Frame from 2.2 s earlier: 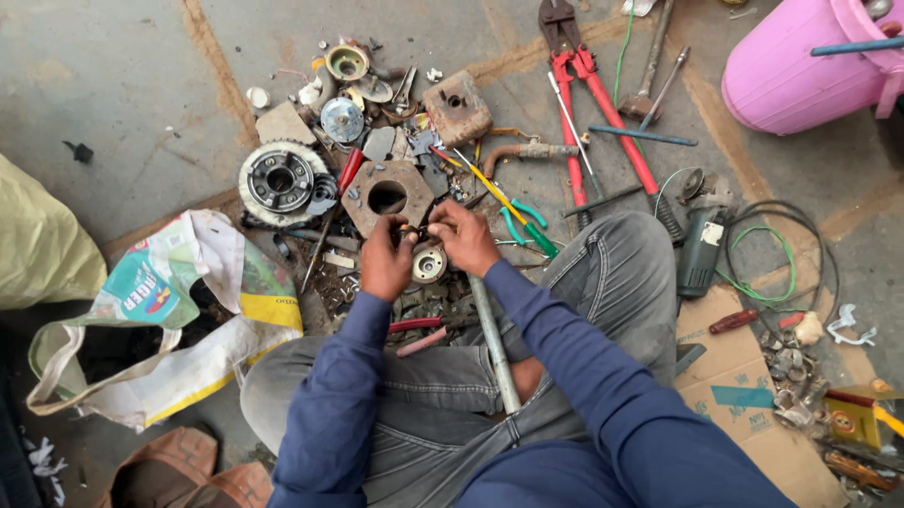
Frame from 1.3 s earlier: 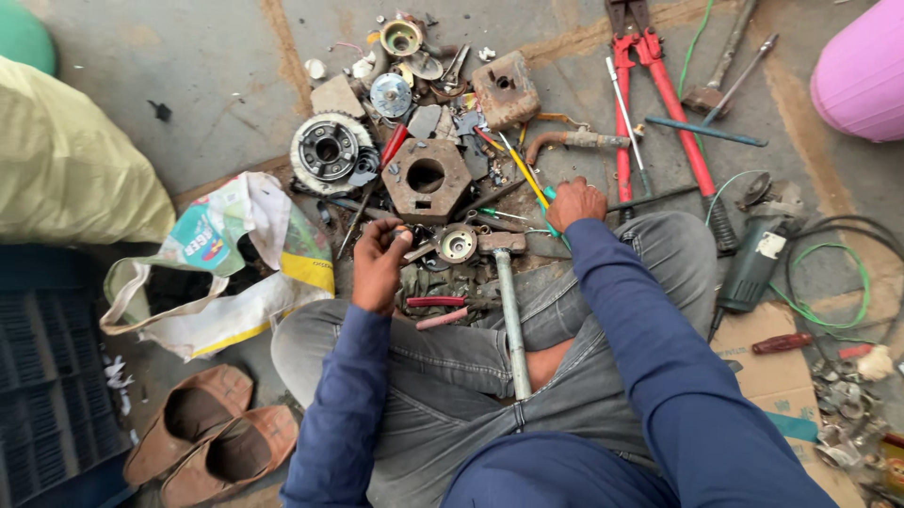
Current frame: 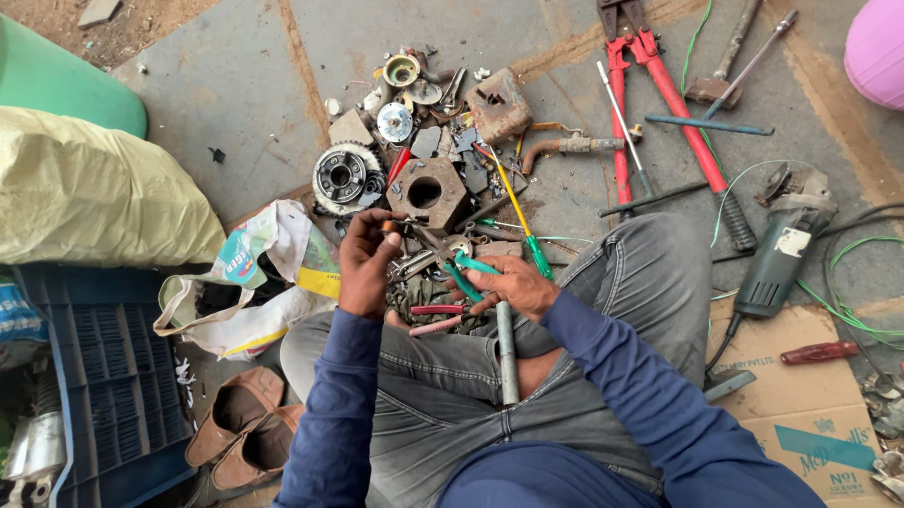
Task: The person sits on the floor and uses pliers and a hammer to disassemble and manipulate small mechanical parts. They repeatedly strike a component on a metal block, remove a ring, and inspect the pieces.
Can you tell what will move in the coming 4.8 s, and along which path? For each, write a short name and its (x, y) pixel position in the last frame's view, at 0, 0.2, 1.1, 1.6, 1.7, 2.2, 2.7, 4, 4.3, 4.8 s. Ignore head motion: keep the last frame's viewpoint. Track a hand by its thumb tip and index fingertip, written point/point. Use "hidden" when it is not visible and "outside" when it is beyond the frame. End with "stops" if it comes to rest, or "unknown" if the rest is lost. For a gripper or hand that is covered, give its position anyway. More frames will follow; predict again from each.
green-handled pliers: (455, 262) (451, 266) (461, 285) (458, 284) (457, 286) (453, 295) (453, 286) (446, 300) (444, 301) (457, 296)
small copper coil component: (391, 226) (385, 229) (405, 251) (412, 253) (412, 254) (412, 256) (408, 246) (404, 259) stops
left hand: (396, 235)/(387, 217) (392, 242)/(385, 220) (409, 270)/(409, 227) (405, 240)/(410, 247) (404, 240)/(413, 255) (392, 245)/(416, 250) (396, 250)/(411, 253) (392, 255)/(402, 263) (393, 257)/(397, 259) (402, 265)/(399, 260)
right hand: (472, 274)/(454, 270) (469, 275)/(451, 273) (450, 296)/(454, 312) (451, 296)/(456, 290) (449, 300)/(455, 297) (441, 303)/(447, 322) (447, 299)/(451, 314) (446, 306)/(443, 325) (448, 302)/(441, 325) (452, 307)/(457, 323)

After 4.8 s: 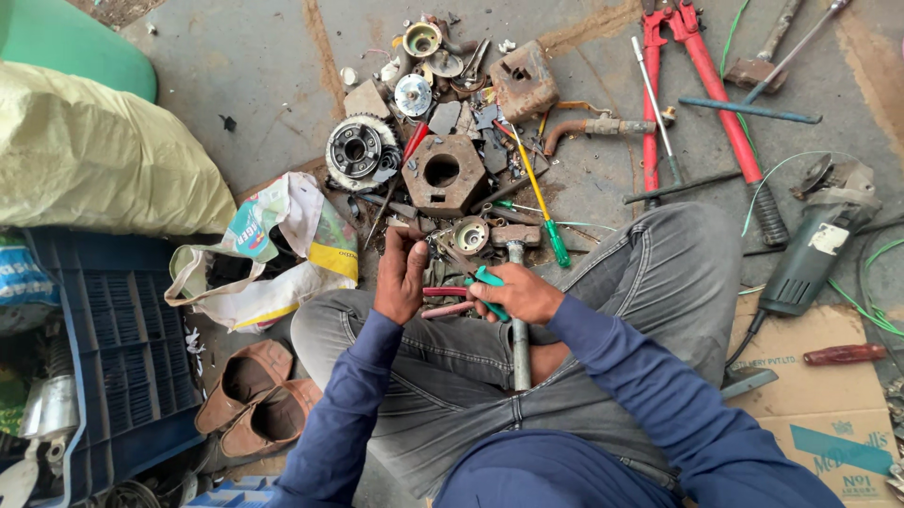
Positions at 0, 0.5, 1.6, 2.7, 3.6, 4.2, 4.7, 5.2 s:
green-handled pliers: (479, 277) (474, 288) (476, 264) (482, 267) (489, 260) (485, 264) stops
small copper coil component: (429, 241) (427, 246) (415, 255) (431, 263) (436, 247) (433, 250) (436, 254) (434, 258)
left hand: (423, 241)/(419, 237) (420, 246)/(417, 237) (395, 240)/(412, 257) (423, 246)/(431, 264) (440, 245)/(438, 241) (442, 253)/(430, 250) (448, 257)/(435, 255) (450, 261)/(428, 255)
right hand: (472, 288)/(476, 305) (475, 293)/(468, 318) (483, 284)/(482, 248) (494, 280)/(494, 259) (492, 270)/(501, 257) (485, 274)/(491, 252) (489, 276)/(494, 255) (484, 277)/(492, 265)

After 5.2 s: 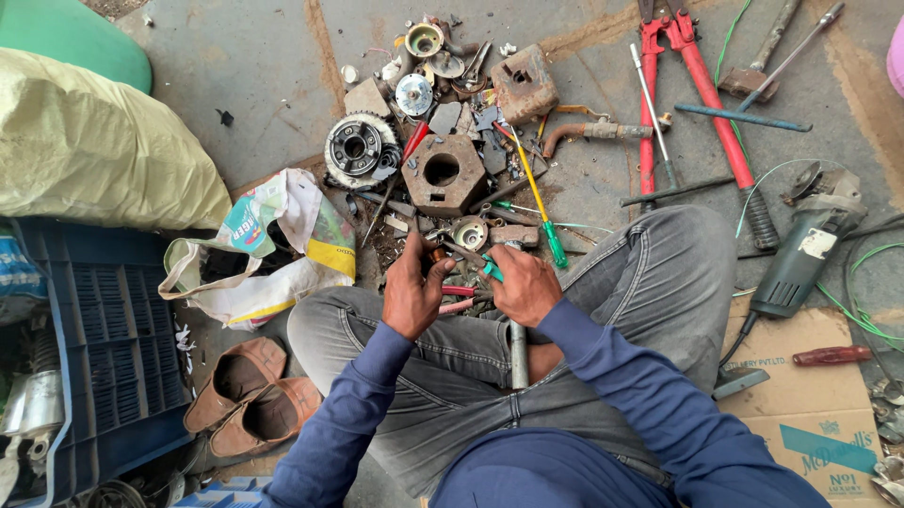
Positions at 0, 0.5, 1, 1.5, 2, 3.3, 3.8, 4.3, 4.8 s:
green-handled pliers: (484, 262) (487, 266) (490, 267) (489, 266) (480, 259) (533, 221) stops
red and pink-handled pliers: (453, 299) (453, 299) (453, 299) (453, 299) (453, 299) (437, 269) (443, 270) stops
small copper coil component: (436, 254) (435, 255) (436, 259) (432, 260) (425, 252) (496, 188) (490, 194) (487, 195) (482, 201)
left hand: (452, 256)/(431, 250) (452, 261)/(435, 252) (451, 265)/(435, 256) (444, 268)/(429, 256) (429, 254)/(426, 251) (443, 272)/(435, 267) (451, 288)/(458, 288) (452, 281)/(449, 292) (449, 280)/(446, 285)
right hand: (485, 273)/(493, 262) (481, 275)/(494, 268) (481, 278)/(496, 272) (481, 278)/(498, 272) (492, 274)/(488, 245) (522, 219)/(537, 214) (529, 217)/(544, 206) (526, 221)/(541, 213) (526, 224)/(537, 210)

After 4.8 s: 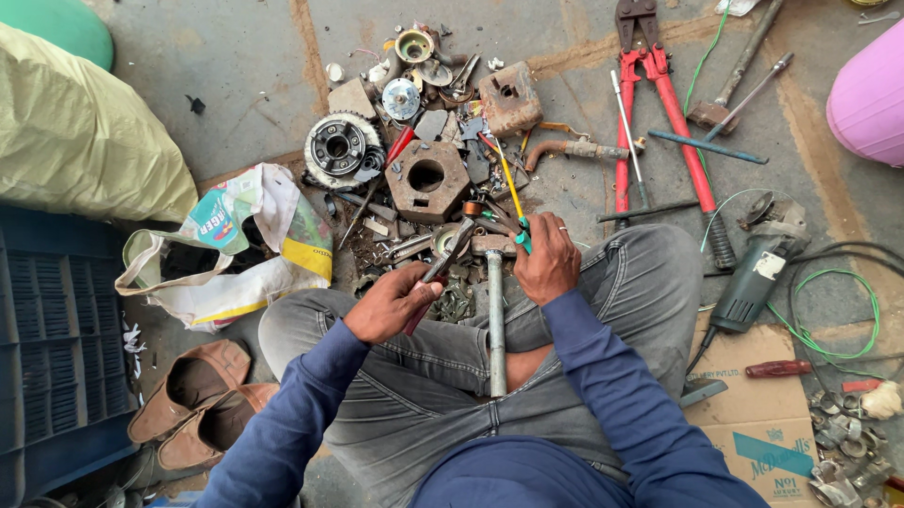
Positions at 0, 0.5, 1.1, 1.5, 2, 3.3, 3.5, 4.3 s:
green-handled pliers: (520, 233) (523, 234) (524, 235) (523, 238) (523, 241) (518, 248) (518, 263) (441, 286)
red and pink-handled pliers: (436, 272) (450, 276) (480, 280) (481, 280) (478, 285) (472, 289) (444, 290) (426, 279)
small copper coil component: (473, 209) (476, 205) (470, 210) (465, 215) (466, 219) (461, 218) (460, 226) (440, 227)
left hand: (439, 286)/(434, 291) (447, 286)/(461, 292) (473, 275)/(496, 283) (471, 272)/(481, 294) (473, 280)/(490, 296) (496, 303)/(494, 303) (476, 315)/(465, 308) (445, 321)/(440, 307)
right hand: (515, 234)/(527, 222) (522, 237)/(534, 220) (526, 243)/(539, 215) (529, 238)/(537, 217) (528, 244)/(537, 219) (520, 251)/(527, 230) (506, 270)/(520, 261) (476, 289)/(459, 316)

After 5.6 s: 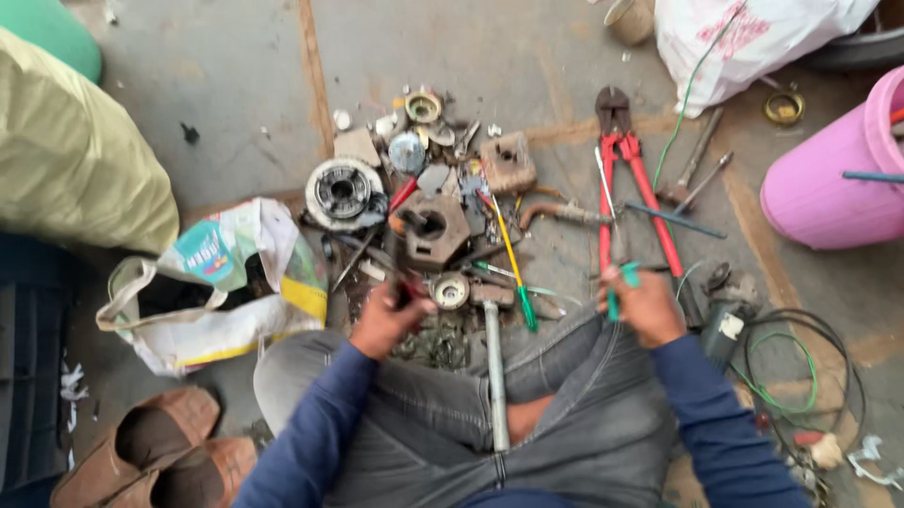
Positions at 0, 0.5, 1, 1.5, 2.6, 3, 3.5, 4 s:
green-handled pliers: (619, 272) (537, 240) (448, 259) stops
red and pink-handled pliers: (401, 274) (436, 288) (435, 285) (444, 282) (401, 271) (409, 274) (403, 273) (402, 276)
small copper coil component: (397, 224) (443, 241) (459, 230) (474, 238) (452, 280) (454, 285) (457, 284) (512, 264)
left hand: (429, 302)/(420, 298) (465, 323)/(455, 313) (457, 307)/(447, 299) (443, 307)/(447, 285) (443, 290)/(424, 272) (447, 292)/(429, 276) (444, 289)/(427, 276) (416, 289)/(414, 263)
right hand: (612, 270)/(605, 280) (546, 258)/(557, 235) (494, 247)/(509, 222) (474, 253)/(476, 224) (457, 287)/(462, 278) (450, 296)/(450, 270) (455, 294)/(456, 277) (518, 280)/(522, 255)

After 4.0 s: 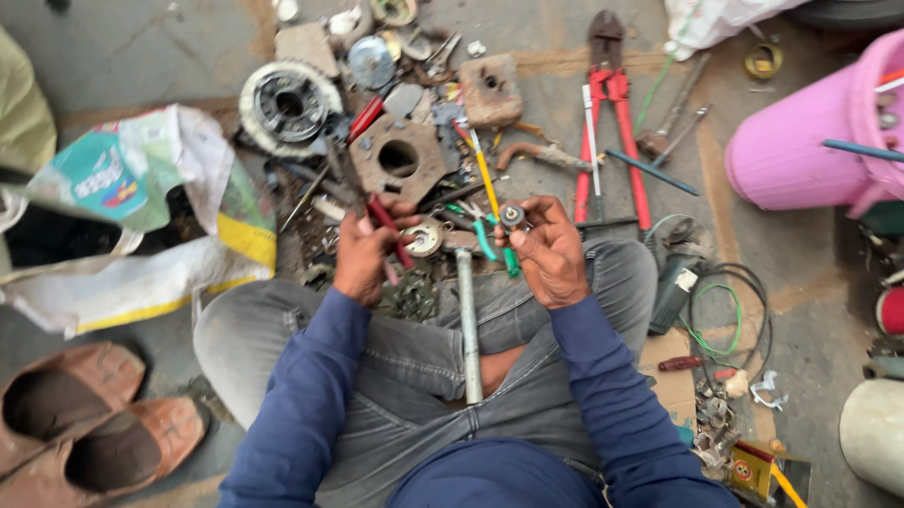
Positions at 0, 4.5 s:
right hand: (518, 236)/(524, 206) outside

